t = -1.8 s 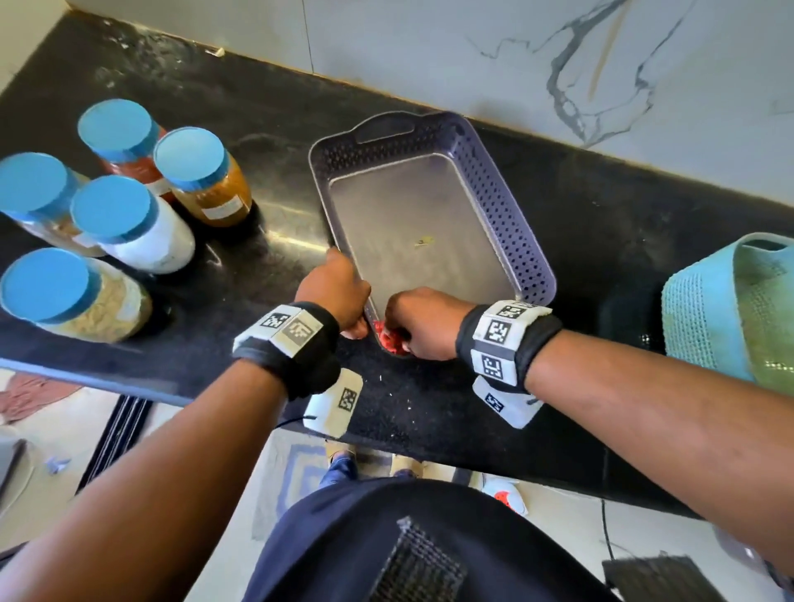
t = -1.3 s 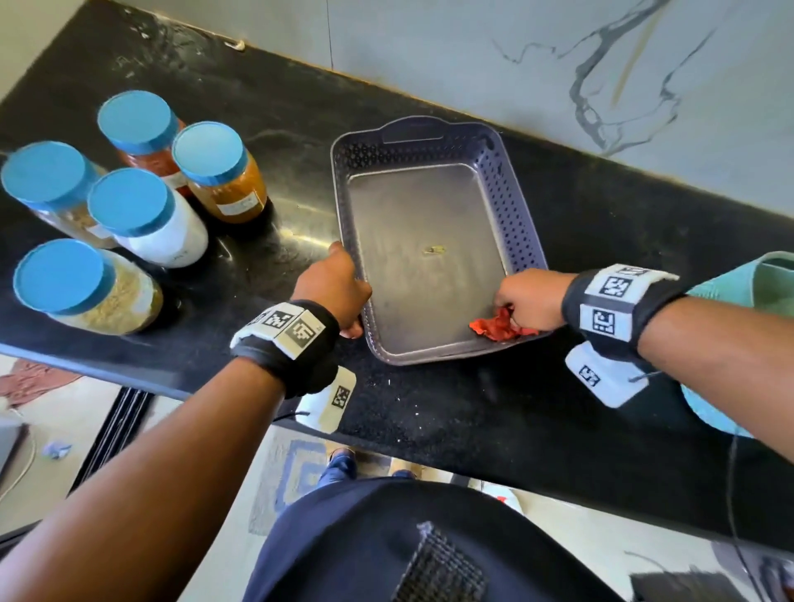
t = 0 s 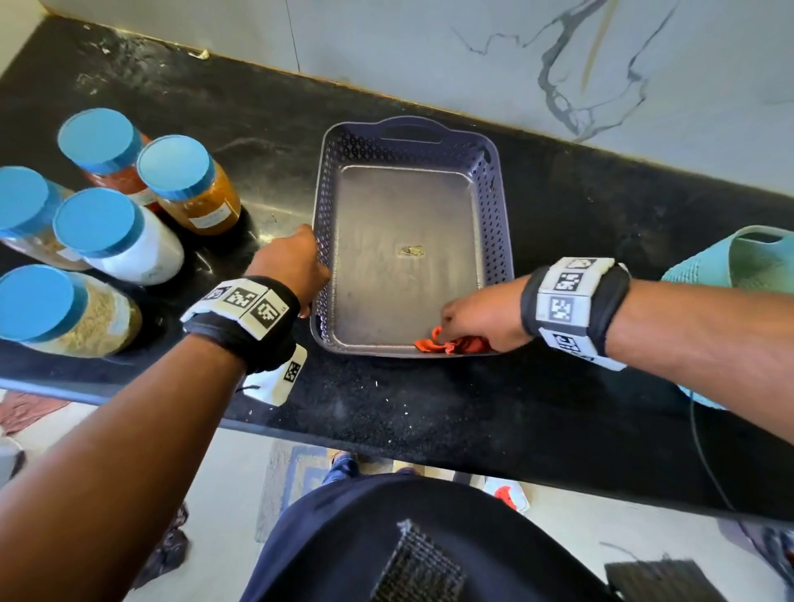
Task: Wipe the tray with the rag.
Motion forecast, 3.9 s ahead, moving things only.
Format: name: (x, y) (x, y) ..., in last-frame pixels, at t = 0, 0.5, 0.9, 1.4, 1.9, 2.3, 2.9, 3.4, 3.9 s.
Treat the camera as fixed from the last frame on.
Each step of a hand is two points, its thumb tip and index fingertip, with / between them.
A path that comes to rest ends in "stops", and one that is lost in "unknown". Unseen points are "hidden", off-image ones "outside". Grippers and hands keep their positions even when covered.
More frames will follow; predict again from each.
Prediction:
purple plastic tray: (409, 241) (466, 241) (470, 245) (478, 262) (469, 256) (461, 260) (455, 260) (454, 261) (443, 258)
red rag: (449, 344) (428, 333) (408, 335) (473, 338) (402, 336) (499, 325) (447, 344) (442, 371) (540, 291)
left hand: (322, 263)/(313, 252) (324, 220)/(286, 204) (386, 302)/(371, 311) (364, 298)/(361, 299) (355, 289)/(348, 294) (347, 282)/(341, 289) (365, 251)/(331, 259) (394, 292)/(382, 298) (401, 297)/(376, 301)
right hand: (477, 339)/(443, 340) (447, 333)/(424, 325) (423, 321)/(405, 321) (491, 331)/(478, 341) (427, 335)/(402, 331) (525, 313)/(492, 323) (456, 346)/(446, 329) (463, 366)/(435, 363) (552, 287)/(550, 291)

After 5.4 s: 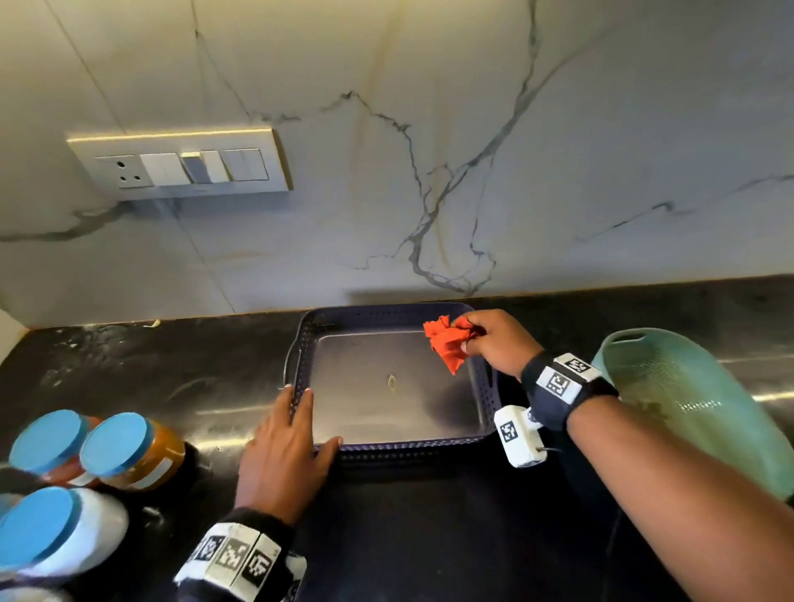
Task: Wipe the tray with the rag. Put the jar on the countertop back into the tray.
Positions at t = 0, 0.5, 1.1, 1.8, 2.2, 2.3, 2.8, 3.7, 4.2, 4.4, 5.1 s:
red rag: (448, 340) (694, 378) (694, 449) hidden hidden hidden hidden hidden hidden hidden hidden
blue-lidded jar of pale yellow spice: (19, 597) (19, 597) (19, 597) (19, 597) outside outside outside (331, 348) (337, 349) (340, 348) (333, 341)
blue-lidded jar of white powder: (62, 532) (62, 532) (62, 532) (62, 532) (62, 532) (57, 534) (72, 542) (402, 335) (384, 342) (385, 344) (392, 336)
left hand: (336, 451)/(305, 402) (559, 406)/(554, 378) (588, 433)/(564, 414) (217, 508)/(220, 490) outside outside outside (301, 364)/(344, 325) (319, 356)/(354, 321) (324, 361)/(356, 313) outside
right hand: (465, 354)/(449, 339) (671, 388)/(670, 379) (669, 406)/(698, 412) (307, 446)/(316, 461) (58, 546)/(33, 511) (36, 565)/(1, 512) (40, 584)/(20, 522) (391, 344)/(396, 303) (383, 351)/(383, 313) (378, 356)/(377, 311) (118, 461)/(117, 406)

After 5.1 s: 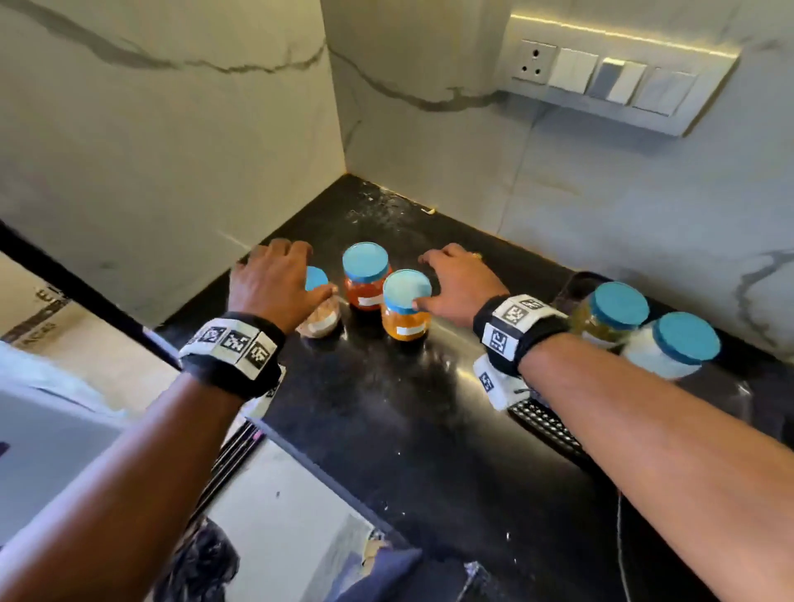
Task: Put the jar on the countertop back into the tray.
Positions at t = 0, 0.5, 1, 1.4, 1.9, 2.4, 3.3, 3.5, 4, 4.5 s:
blue-lidded jar of light brown spice: (318, 305) (315, 309) (544, 317) (650, 365) (628, 377) (626, 374) (650, 381) (657, 383) (633, 373) (633, 372)
blue-lidded jar of orange turmeric: (406, 305) (417, 327) (698, 349) outside (742, 392) (763, 379) stops
blue-lidded jar of red chili powder: (366, 276) (366, 276) (366, 276) (366, 276) (366, 276) (366, 276) (597, 352) (721, 384) (669, 407) (671, 408)
left hand: (341, 289)/(315, 253) (327, 319)/(316, 272) (550, 340)/(567, 266) (663, 388)/(669, 332) (635, 387)/(668, 339) (469, 286)/(462, 238) (634, 354)/(658, 251) (769, 369)/(766, 275) (630, 390)/(631, 325) (651, 396)/(634, 325)
right hand: (419, 306)/(428, 264) (406, 335)/(414, 288) (679, 335)/(730, 298) (792, 408)/outside (723, 386)/(772, 357) (602, 327)/(609, 315) (593, 367)/(613, 285) (714, 388)/(757, 321) (690, 425)/(713, 364) (695, 426)/(719, 368)

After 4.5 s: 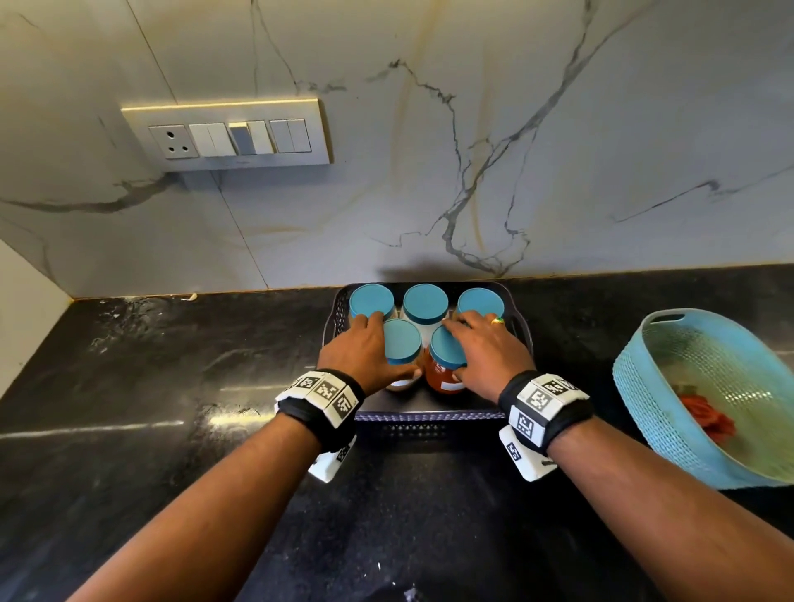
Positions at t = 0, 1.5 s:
purple plastic tray: (426, 355) (413, 324)
blue-lidded jar of light brown spice: (399, 354) (386, 328)
blue-lidded jar of red chili powder: (447, 360) (437, 327)
left hand: (416, 367)/(383, 317) (321, 327)/(310, 313)
right hand: (455, 368)/(447, 317) (509, 340)/(515, 347)

